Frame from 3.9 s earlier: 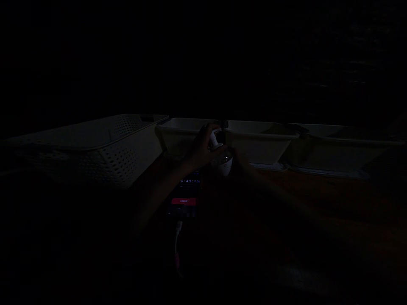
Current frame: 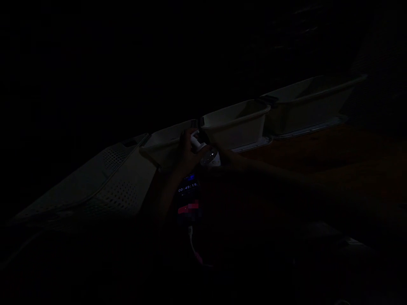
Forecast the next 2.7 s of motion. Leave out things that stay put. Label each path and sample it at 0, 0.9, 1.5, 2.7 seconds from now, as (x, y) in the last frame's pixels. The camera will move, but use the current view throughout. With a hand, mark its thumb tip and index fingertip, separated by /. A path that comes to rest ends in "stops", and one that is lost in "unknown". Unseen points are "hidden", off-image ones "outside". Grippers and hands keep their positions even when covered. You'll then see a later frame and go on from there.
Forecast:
right hand: (209, 170)/(204, 140) (212, 146)/(203, 148) unknown

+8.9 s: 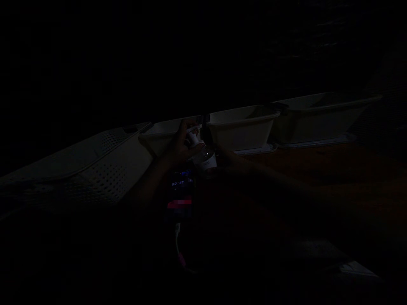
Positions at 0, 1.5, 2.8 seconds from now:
left hand: (203, 147)/(197, 126) (206, 151)/(200, 127) (209, 157)/(201, 127)

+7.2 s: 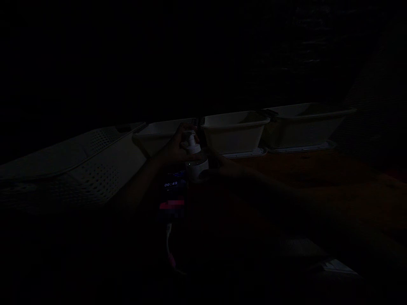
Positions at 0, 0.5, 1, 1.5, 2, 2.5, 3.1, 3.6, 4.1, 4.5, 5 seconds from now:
clear pump bottle with white label: (197, 158) (196, 159) (200, 158) (200, 157) (204, 155) (206, 154) (208, 154) (206, 158) stops
left hand: (201, 159)/(195, 129) (202, 159)/(196, 130) (208, 160)/(202, 130) (210, 161)/(205, 130) (211, 165)/(204, 122) (205, 170)/(205, 140) (210, 175)/(208, 140) (204, 145)/(202, 149) (206, 147)/(206, 150) (207, 152)/(205, 147) (209, 152)/(205, 147)
right hand: (201, 175)/(198, 154) (201, 176)/(198, 152) (198, 177)/(196, 144) (196, 174)/(198, 142) (203, 169)/(202, 136) (204, 164)/(210, 148) (208, 152)/(205, 148) (203, 152)/(197, 150) (203, 158)/(198, 153) (201, 172)/(198, 154) (200, 172)/(197, 154)

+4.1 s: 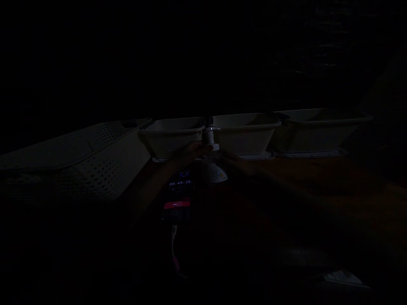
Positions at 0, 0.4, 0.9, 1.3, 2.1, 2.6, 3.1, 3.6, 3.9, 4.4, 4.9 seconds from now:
left hand: (214, 147)/(213, 151) (215, 152)/(212, 148) (217, 153)/(212, 148) (217, 151)/(212, 148) (214, 153)/(213, 146) (209, 146)/(206, 146) (211, 144)/(208, 146) (210, 142)/(205, 151) stops
right hand: (211, 159)/(205, 153) (208, 172)/(205, 154) (208, 172)/(204, 154) (208, 172)/(204, 157) (210, 175)/(204, 148) (208, 174)/(206, 152) (208, 167)/(204, 153) (208, 162)/(204, 156) (207, 167)/(205, 151) (208, 175)/(205, 150) (209, 175)/(206, 144)

